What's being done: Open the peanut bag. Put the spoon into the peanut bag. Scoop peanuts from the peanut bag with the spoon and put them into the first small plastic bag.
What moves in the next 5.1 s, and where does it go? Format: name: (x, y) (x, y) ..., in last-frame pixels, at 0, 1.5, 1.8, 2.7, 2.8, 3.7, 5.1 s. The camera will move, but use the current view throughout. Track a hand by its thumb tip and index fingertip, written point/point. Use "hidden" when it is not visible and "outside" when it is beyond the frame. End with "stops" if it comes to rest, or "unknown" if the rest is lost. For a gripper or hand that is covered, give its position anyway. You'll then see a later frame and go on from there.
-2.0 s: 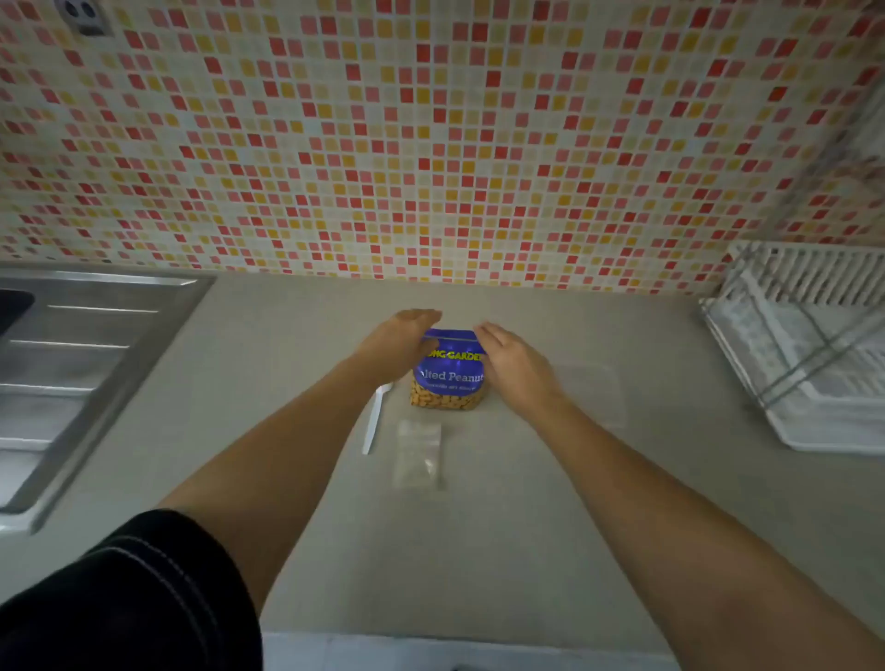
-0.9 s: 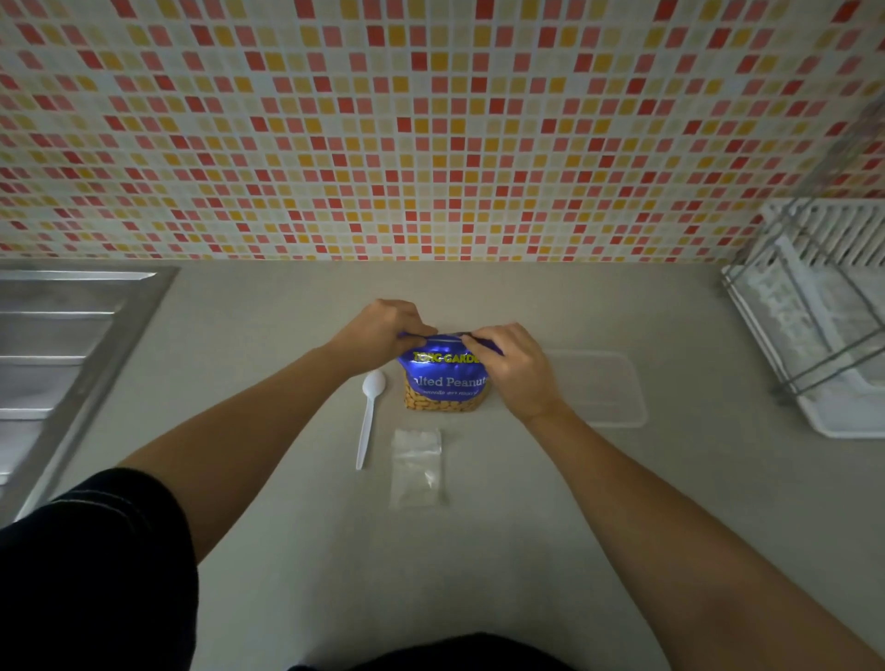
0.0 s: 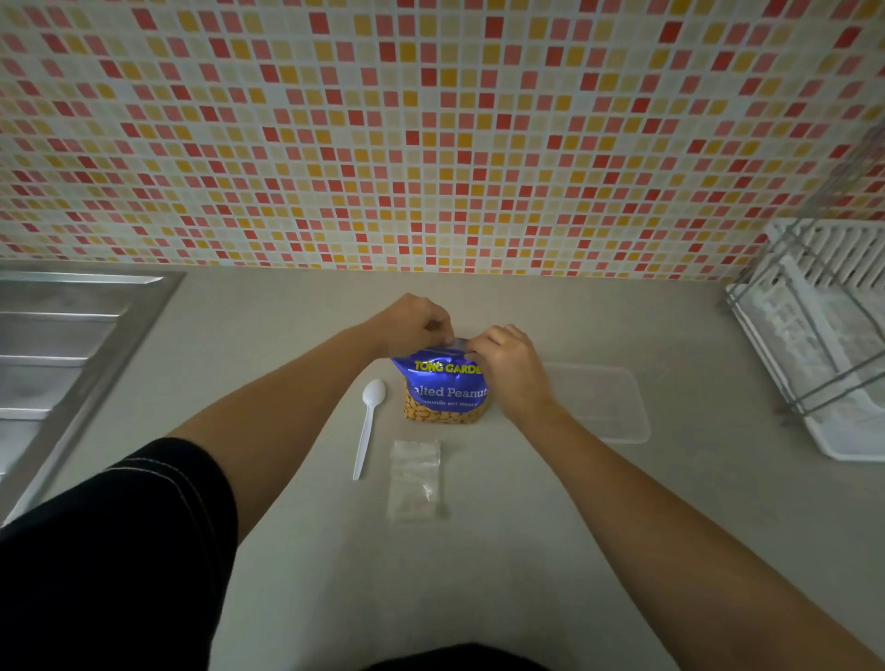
white plastic spoon: (366, 426) (366, 426) (367, 424) (425, 329) (444, 321) (434, 338) (434, 338)
small clear plastic bag: (415, 480) (415, 480) (415, 480) (415, 480) (415, 480) (415, 480) (471, 430)
left hand: (448, 335)/(445, 342) (369, 324)/(370, 324) (365, 425)/(354, 424) (420, 308)/(418, 295) (432, 293)/(429, 290) (407, 395)/(409, 393) (435, 418)/(440, 426)
right hand: (468, 363)/(471, 362) (470, 357)/(476, 320) (473, 354)/(483, 318) (472, 356)/(487, 317) (474, 356)/(488, 317) (485, 459)/(488, 424) (488, 444)/(502, 428)

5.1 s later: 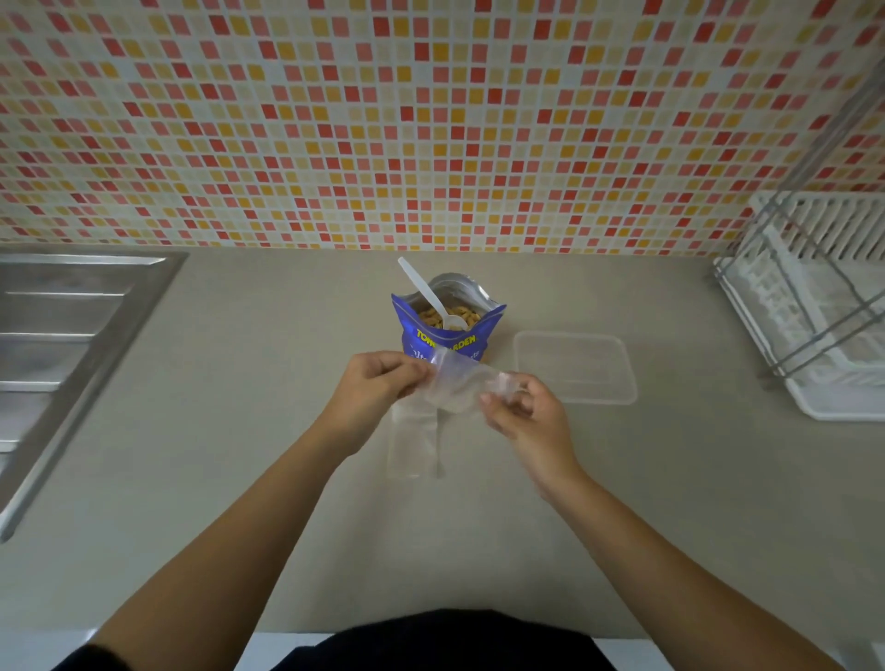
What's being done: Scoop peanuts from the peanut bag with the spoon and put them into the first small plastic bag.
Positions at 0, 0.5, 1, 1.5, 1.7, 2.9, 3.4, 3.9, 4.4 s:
white plastic spoon: (431, 296) (431, 296) (431, 296) (431, 296) (431, 296) (426, 267) (417, 305) (413, 292) (422, 232)
small clear plastic bag: (465, 382) (474, 356) (477, 346) (481, 342) (480, 344) (498, 322) (495, 321) (504, 309) (478, 294)
left hand: (431, 371)/(436, 377) (431, 346)/(439, 332) (429, 337)/(441, 323) (448, 328)/(439, 288) (457, 328)/(444, 288) (411, 235)/(412, 250) (385, 269)/(399, 294) (363, 264)/(380, 280) (391, 183)/(404, 212)
right hand: (481, 397)/(495, 382) (507, 353)/(505, 364) (515, 338)/(516, 324) (446, 377)/(477, 300) (454, 368)/(474, 309) (468, 335)/(482, 304) (469, 337)/(482, 303) (476, 320)/(496, 282) (446, 299)/(467, 268)

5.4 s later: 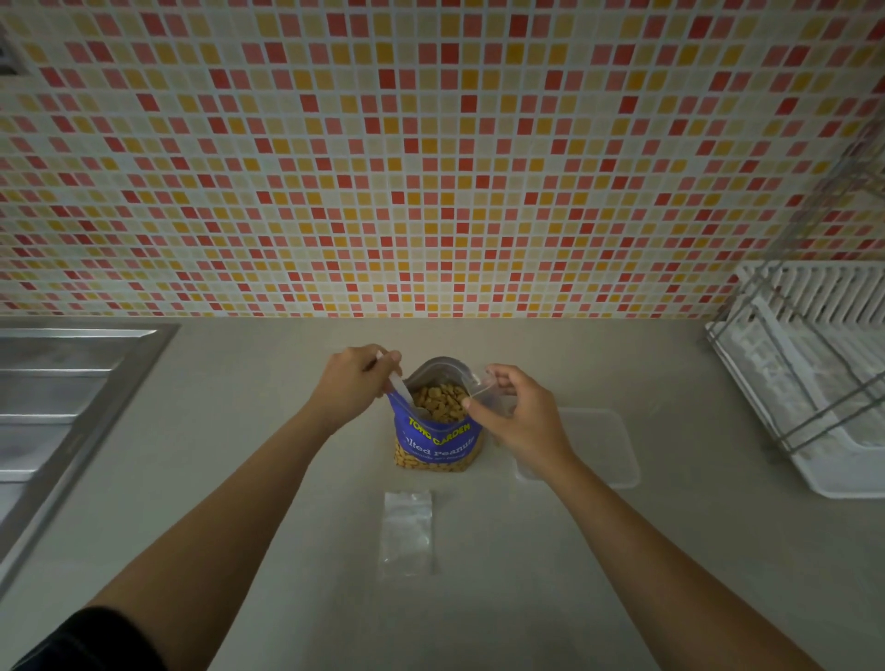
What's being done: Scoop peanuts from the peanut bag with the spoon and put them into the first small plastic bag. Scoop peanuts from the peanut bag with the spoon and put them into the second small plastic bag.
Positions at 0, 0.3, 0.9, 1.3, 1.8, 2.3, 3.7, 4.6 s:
white plastic spoon: (400, 386) (409, 396) (399, 369) (417, 331) (387, 322) (402, 390) stops
small clear plastic bag: (494, 398) (490, 398) (480, 393) (460, 387) (467, 415) (491, 430) (668, 578) (636, 574)
small clear plastic bag: (407, 533) (407, 533) (407, 533) (407, 533) (407, 533) (407, 533) (407, 533) (429, 530)
left hand: (391, 352)/(394, 377) (375, 355)/(390, 376) (340, 337)/(360, 350) (385, 274)/(397, 299) (344, 276)/(359, 300) (389, 351)/(366, 341) (627, 572)/(610, 540) (428, 519)/(431, 497)
right hand: (464, 401)/(484, 368) (463, 405)/(482, 370) (461, 403)/(476, 360) (432, 386)/(454, 351) (444, 378)/(472, 367) (466, 374)/(501, 380) (646, 540)/(650, 528) (474, 559)/(477, 531)

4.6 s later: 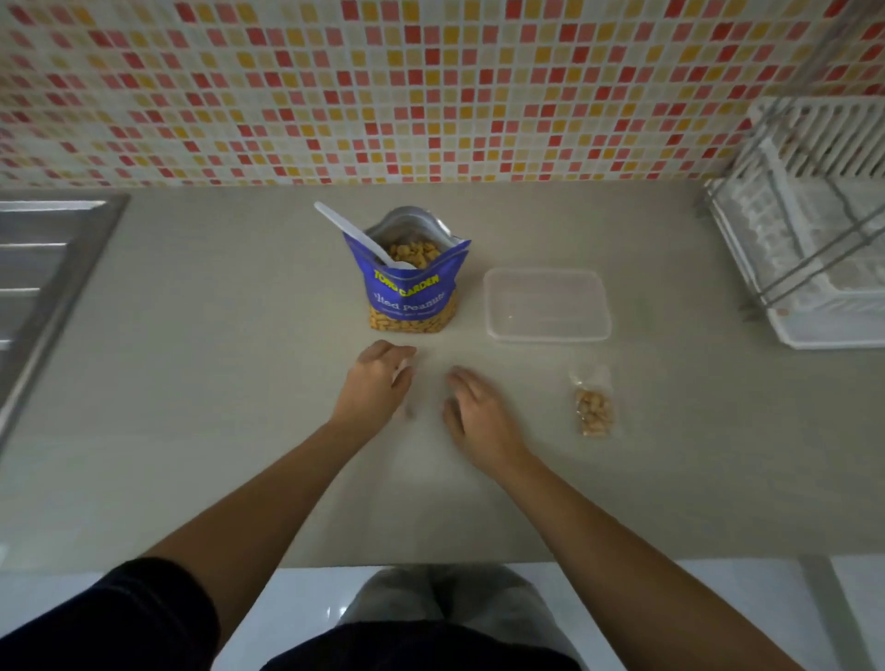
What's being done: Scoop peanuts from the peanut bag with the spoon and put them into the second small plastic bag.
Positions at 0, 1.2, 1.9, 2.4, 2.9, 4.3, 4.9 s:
white plastic spoon: (365, 239) (365, 239) (365, 239) (365, 239) (365, 239) (365, 239) (360, 212)
small clear plastic bag: (402, 383) (402, 347) (432, 323) (441, 322) (431, 320) (456, 285) (458, 259)
left hand: (400, 372)/(403, 353) (358, 335)/(363, 339) (386, 326)/(388, 317) (402, 312)/(409, 308) (402, 309)/(402, 312) (310, 218)/(292, 190) (346, 152)/(344, 172)
right hand: (444, 404)/(450, 384) (417, 358)/(445, 324) (469, 327)/(497, 290) (410, 355)/(434, 268) (409, 340)/(422, 285) (425, 300)/(444, 249) (428, 271)/(446, 233)

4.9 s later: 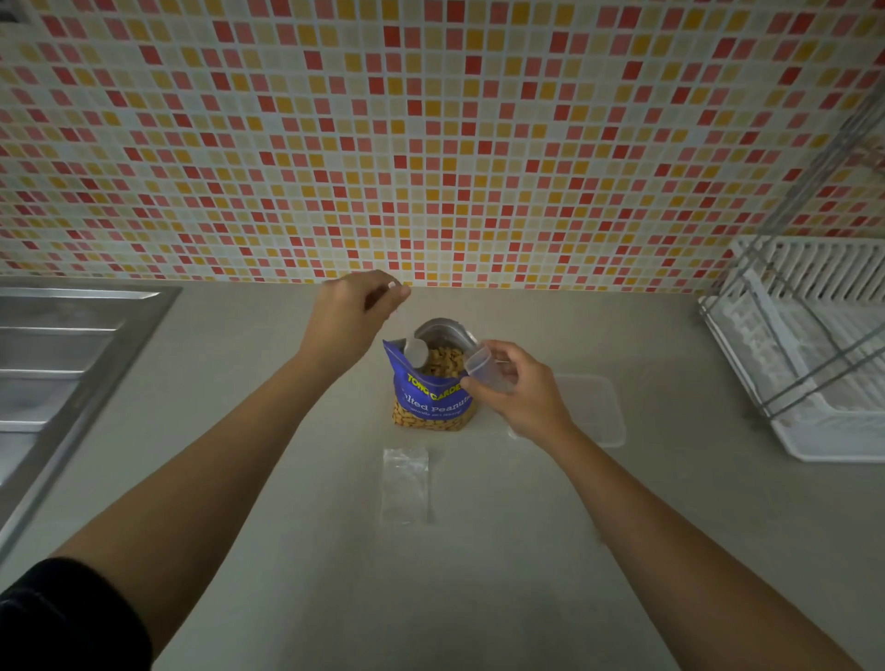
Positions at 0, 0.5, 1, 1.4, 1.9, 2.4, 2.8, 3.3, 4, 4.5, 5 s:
white plastic spoon: (407, 329) (395, 349) (410, 351) (397, 310) (420, 271) (425, 343) (426, 358) (418, 347) (399, 312) (418, 279) (418, 353)
small clear plastic bag: (488, 371) (488, 373) (493, 361) (474, 351) (464, 334) (497, 357) (499, 359) (501, 353) (459, 350) (456, 338) (492, 366)
left hand: (401, 283)/(395, 296) (374, 316)/(384, 333) (356, 317)/(369, 330) (339, 274)/(349, 281) (377, 213)/(386, 230) (401, 310)/(406, 324) (387, 321)/(400, 335) (359, 315)/(375, 328) (341, 272)/(354, 281) (387, 218)/(390, 241) (393, 314)/(386, 316)
right hand: (462, 382)/(478, 347) (463, 383)/(478, 348) (466, 375)/(481, 336) (453, 368)/(469, 327) (441, 335)/(462, 307) (471, 348)/(487, 333) (473, 354)/(486, 339) (474, 359)/(492, 333) (438, 365)/(454, 329) (431, 343)/(453, 313) (479, 334)/(504, 344)

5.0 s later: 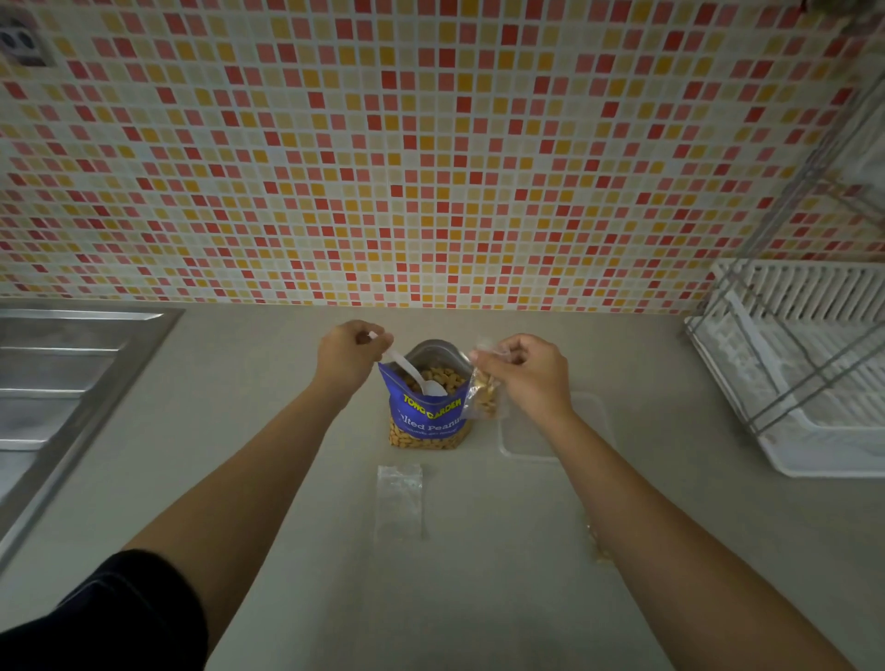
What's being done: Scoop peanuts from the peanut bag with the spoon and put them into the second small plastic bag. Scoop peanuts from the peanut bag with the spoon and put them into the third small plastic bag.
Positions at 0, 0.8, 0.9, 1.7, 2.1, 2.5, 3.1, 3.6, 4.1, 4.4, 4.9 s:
small clear plastic bag: (483, 383) (538, 447) (552, 467) (562, 527) stops
small clear plastic bag: (398, 501) (398, 501) (398, 501) (398, 501) (398, 501) (403, 497) (402, 501) (412, 501) (448, 435) (474, 429) (489, 429)
left hand: (388, 333)/(381, 335) (528, 468)/(533, 471) (542, 491)/(546, 493) (549, 533)/(548, 518) (431, 489)/(433, 478) (385, 496)/(391, 478) (390, 504)/(395, 481) (395, 482)/(393, 481) (411, 418)/(418, 400) (428, 418)/(454, 383) (446, 435)/(467, 404)
right hand: (469, 352)/(493, 361) (555, 426)/(556, 421) (573, 448)/(574, 441) (578, 496)/(584, 490) (480, 505)/(478, 494) (443, 533)/(459, 500) (442, 531)/(460, 493) (420, 516)/(439, 480) (462, 442)/(481, 421) (480, 427)/(497, 403) (508, 413)/(518, 381)

